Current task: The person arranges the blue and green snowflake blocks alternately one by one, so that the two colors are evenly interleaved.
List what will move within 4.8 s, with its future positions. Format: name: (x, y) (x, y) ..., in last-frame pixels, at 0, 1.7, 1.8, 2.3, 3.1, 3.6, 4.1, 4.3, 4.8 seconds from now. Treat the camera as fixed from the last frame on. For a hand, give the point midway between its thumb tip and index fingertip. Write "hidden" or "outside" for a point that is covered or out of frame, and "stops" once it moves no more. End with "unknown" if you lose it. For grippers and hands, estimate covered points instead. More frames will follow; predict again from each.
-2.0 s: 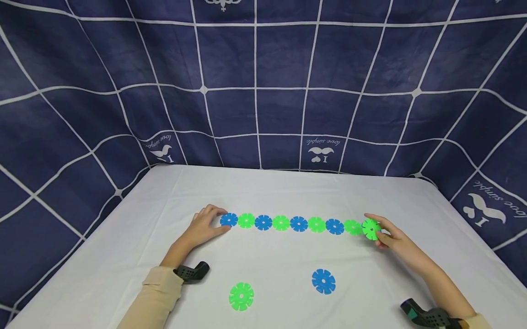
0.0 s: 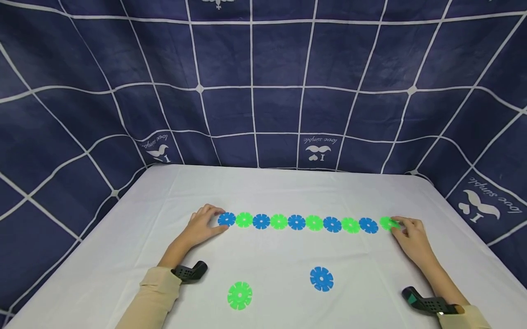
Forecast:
blue snowflake block: (321, 279) (321, 279) (321, 279) (321, 279) (322, 279) (321, 279) (321, 277) (321, 276) (337, 250)
right hand: (396, 226) (388, 219) (383, 219) (332, 251) (317, 285) (317, 283) (314, 278) (315, 277) (329, 246)

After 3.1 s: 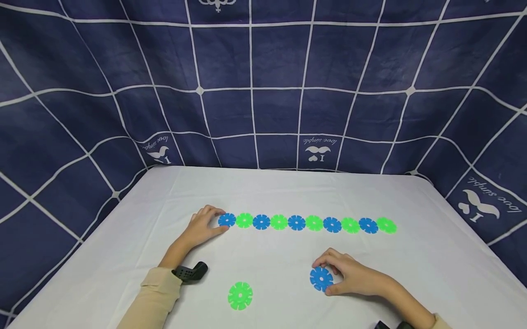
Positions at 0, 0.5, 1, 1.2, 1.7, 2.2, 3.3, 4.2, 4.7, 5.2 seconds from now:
blue snowflake block: (322, 279) (322, 279) (321, 277) (321, 276) (337, 250) (366, 226) (412, 221) (407, 226) stops
right hand: (317, 285) (317, 283) (314, 278) (315, 277) (329, 246) (361, 221) (417, 217) (410, 231) (408, 228) (407, 227)

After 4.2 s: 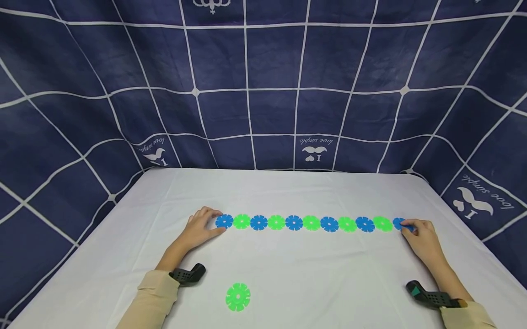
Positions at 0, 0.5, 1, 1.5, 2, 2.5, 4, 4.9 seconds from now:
right hand: (406, 230) (404, 226) (403, 226) (402, 227) (401, 228) (400, 228) (311, 251) (230, 290)

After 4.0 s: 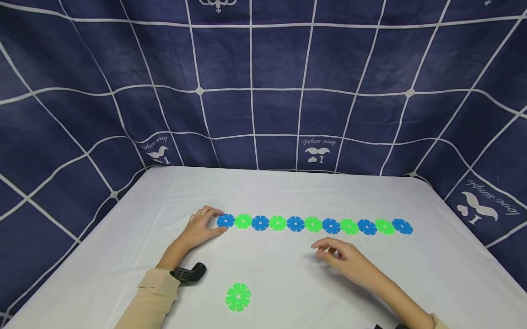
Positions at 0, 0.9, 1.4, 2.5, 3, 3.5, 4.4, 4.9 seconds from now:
green snowflake block: (238, 297) (238, 297) (238, 297) (241, 295) (243, 293) (254, 282) (325, 245) (393, 220)
right hand: (312, 253) (230, 290) (228, 301) (231, 299) (232, 297) (243, 284) (318, 242) (392, 215)

